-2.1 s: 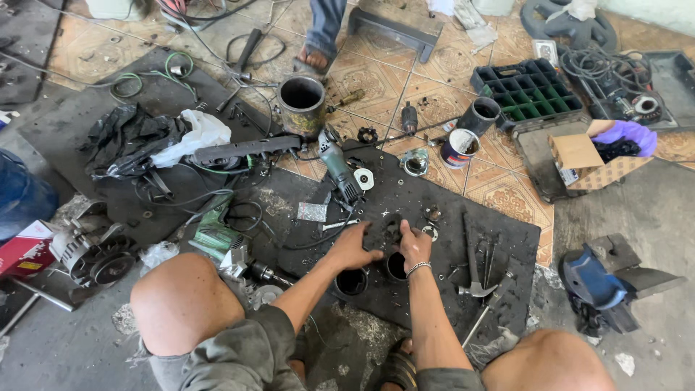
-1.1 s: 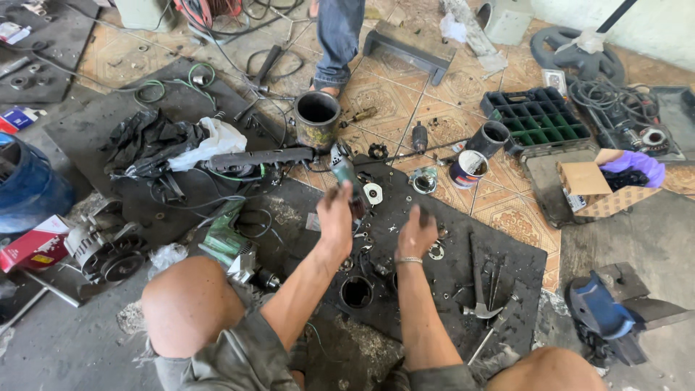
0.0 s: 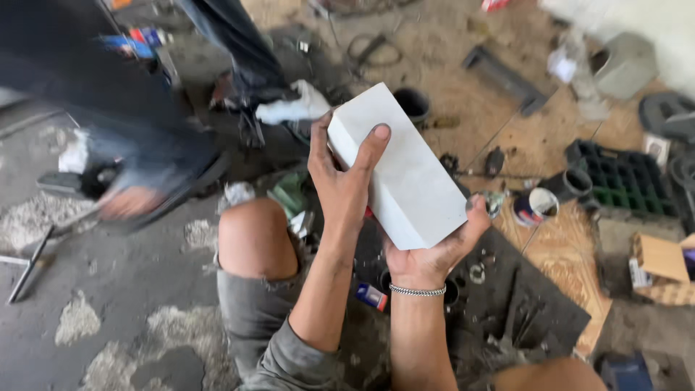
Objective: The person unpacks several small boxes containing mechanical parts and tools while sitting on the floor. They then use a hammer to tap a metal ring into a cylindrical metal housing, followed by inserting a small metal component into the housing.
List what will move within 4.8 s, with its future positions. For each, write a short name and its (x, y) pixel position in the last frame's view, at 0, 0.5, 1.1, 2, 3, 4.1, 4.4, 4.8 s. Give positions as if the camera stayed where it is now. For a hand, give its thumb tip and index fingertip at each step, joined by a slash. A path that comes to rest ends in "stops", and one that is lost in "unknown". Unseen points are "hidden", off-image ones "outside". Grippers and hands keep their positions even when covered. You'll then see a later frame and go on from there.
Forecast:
white cardboard box: (397, 168) (406, 231) (422, 257) (407, 263) (425, 263) (439, 284) (439, 284) (444, 281)
red and yellow brush holder box: (449, 159) (440, 235) (465, 261) (471, 310) (493, 309) stops
left hand: (392, 135)/(350, 114) (438, 214)/(378, 200) (427, 253)/(427, 240) (401, 239)/(402, 242) (407, 236)/(413, 238) (446, 262)/(441, 237) (448, 273)/(434, 238) (441, 265)/(426, 239)
right hand: (468, 196)/(434, 173) (452, 282)/(442, 239) (479, 278)/(469, 269) (480, 316)/(476, 317) (328, 376)/(331, 363) (417, 305)/(441, 292) (428, 305)/(438, 286) (453, 316)/(443, 281)

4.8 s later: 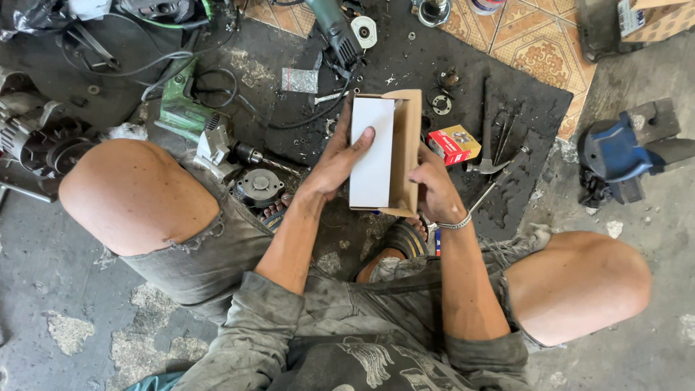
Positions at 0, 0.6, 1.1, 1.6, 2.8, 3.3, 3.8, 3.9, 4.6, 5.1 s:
white cardboard box: (382, 153) (389, 150) (393, 147) (383, 142) (363, 141) (316, 84) (321, 96) stops
plastic-wrapped motor armature: hidden (364, 150) (365, 148) (366, 143) (398, 153) (468, 163) (488, 175) (492, 180) (503, 194) (504, 210)
left hand: (373, 134)/(350, 103) (360, 168)/(366, 137) (352, 169)/(362, 137) (370, 163)/(358, 123) (390, 165)/(345, 77) (320, 86)/(288, 78) (326, 95)/(290, 92) (400, 118)/(385, 98) (435, 161)/(480, 143) (389, 130)/(405, 91)
right hand: (401, 193)/(383, 151) (440, 184)/(416, 143) (457, 171)/(452, 156) (437, 151)/(450, 150) (388, 168)/(390, 147) (446, 174)/(470, 155) (468, 191)/(498, 181) (474, 194)/(504, 188) (493, 206)/(515, 205) (437, 153)/(472, 144)

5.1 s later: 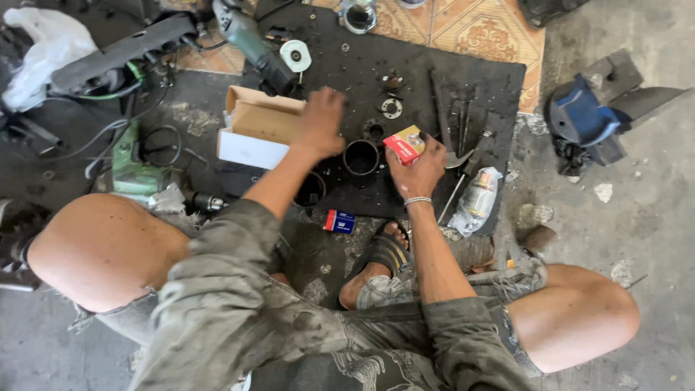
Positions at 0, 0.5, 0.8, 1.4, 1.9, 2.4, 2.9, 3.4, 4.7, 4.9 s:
white cardboard box: (261, 130) (293, 111) (393, 119) (572, 184) (563, 196) (556, 190) stops
red and yellow brush holder box: (405, 144) (413, 145) (413, 145) (413, 145) (413, 145) (413, 145) (418, 142) (403, 158) (384, 150) (387, 151)
left hand: (338, 147)/(344, 106) (295, 157)/(308, 139) (378, 165)/(392, 156) (403, 198)/(417, 172) (387, 198)/(396, 172) (383, 183)/(392, 157) (369, 166)/(361, 147) (411, 146)/(418, 125) (407, 182)/(371, 131) (411, 188)/(375, 128)
right hand: (393, 159)/(426, 141) (344, 149)/(376, 129) (427, 136)/(430, 143) (575, 216)/(582, 236) (539, 224)/(554, 239) (470, 163)/(493, 168) (401, 159)/(437, 146) (411, 179)/(426, 160) (394, 188)/(409, 170) (389, 187)/(410, 175)

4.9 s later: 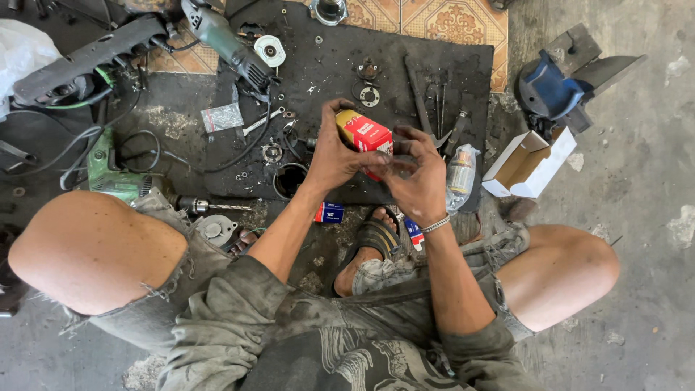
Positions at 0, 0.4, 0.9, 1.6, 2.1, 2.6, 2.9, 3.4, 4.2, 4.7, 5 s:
red and yellow brush holder box: (365, 135) (364, 129) (347, 129) (390, 132) (385, 131) (331, 88) (377, 109) (410, 128) stops
round metal brush holder: hidden hidden hidden hidden hidden (429, 125) (442, 129) (440, 132) (477, 141) (484, 152) (477, 142)
left hand: (391, 168)/(352, 113) (387, 153)/(347, 109) (347, 120)/(332, 106) (386, 121)/(378, 79) (371, 110)/(377, 75) (311, 77)/(300, 68) (350, 101)/(323, 114) (436, 133)/(432, 114) (378, 180)/(365, 167) (326, 214)/(330, 206) (328, 221)/(334, 207)
right hand: (370, 166)/(390, 154) (369, 161)/(386, 173) (383, 167)/(380, 167) (399, 175)/(394, 152) (406, 171)/(402, 149) (450, 148)/(452, 151) (463, 152)/(462, 152) (470, 152)/(467, 146) (495, 157)/(497, 163) (496, 160)/(490, 167) (486, 168)/(482, 156)

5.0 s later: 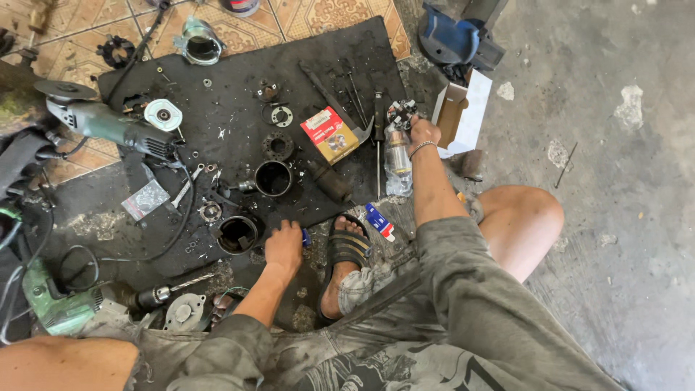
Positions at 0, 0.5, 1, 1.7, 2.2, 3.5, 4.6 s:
blue and red carbon brush box: (302, 237) (344, 203) (337, 176) (281, 196) (278, 197) (268, 178) (270, 215)
left hand: (294, 250)/(294, 235) (357, 224)/(338, 204) (355, 199)/(339, 169) (298, 229)/(275, 189) (256, 222)/(253, 184) (268, 192)/(254, 158) (300, 238)/(275, 193)
right hand: (420, 136)/(413, 126) (408, 118)/(412, 127) (347, 195)/(342, 159) (317, 211)/(312, 183) (318, 174)/(307, 184) (295, 180)/(289, 162) (289, 204)/(292, 186)

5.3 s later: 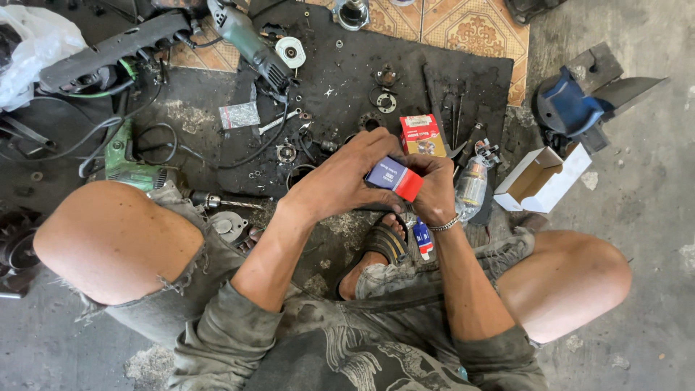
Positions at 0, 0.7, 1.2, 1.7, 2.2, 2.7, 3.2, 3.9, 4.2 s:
blue and red carbon brush box: (394, 179) (392, 182) (394, 164) (356, 122) (358, 115) (421, 112) (381, 96) stops
carbon brushes with orange leads: hidden hidden hidden (408, 163) (420, 144) (418, 147) (406, 156) (383, 143) (354, 144)
dark carbon brushes with copper leads: hidden hidden hidden hidden (429, 159) (427, 165) (425, 174) (419, 177) hidden
left hand: (409, 215)/(408, 166) (400, 217)/(401, 169) (411, 204)/(412, 148) (371, 143)/(354, 113) (349, 118)/(343, 116) (420, 178)/(424, 133) (408, 177)/(402, 158) (381, 147)/(377, 142) (353, 151)/(359, 144)
right hand: (386, 177)/(395, 169) (386, 197)/(389, 200) (406, 177)/(388, 167) (422, 152)/(402, 152) (446, 165)/(418, 130) (439, 169)/(417, 132) (434, 179)/(411, 143) (426, 161)/(410, 157) (421, 116)/(414, 135)

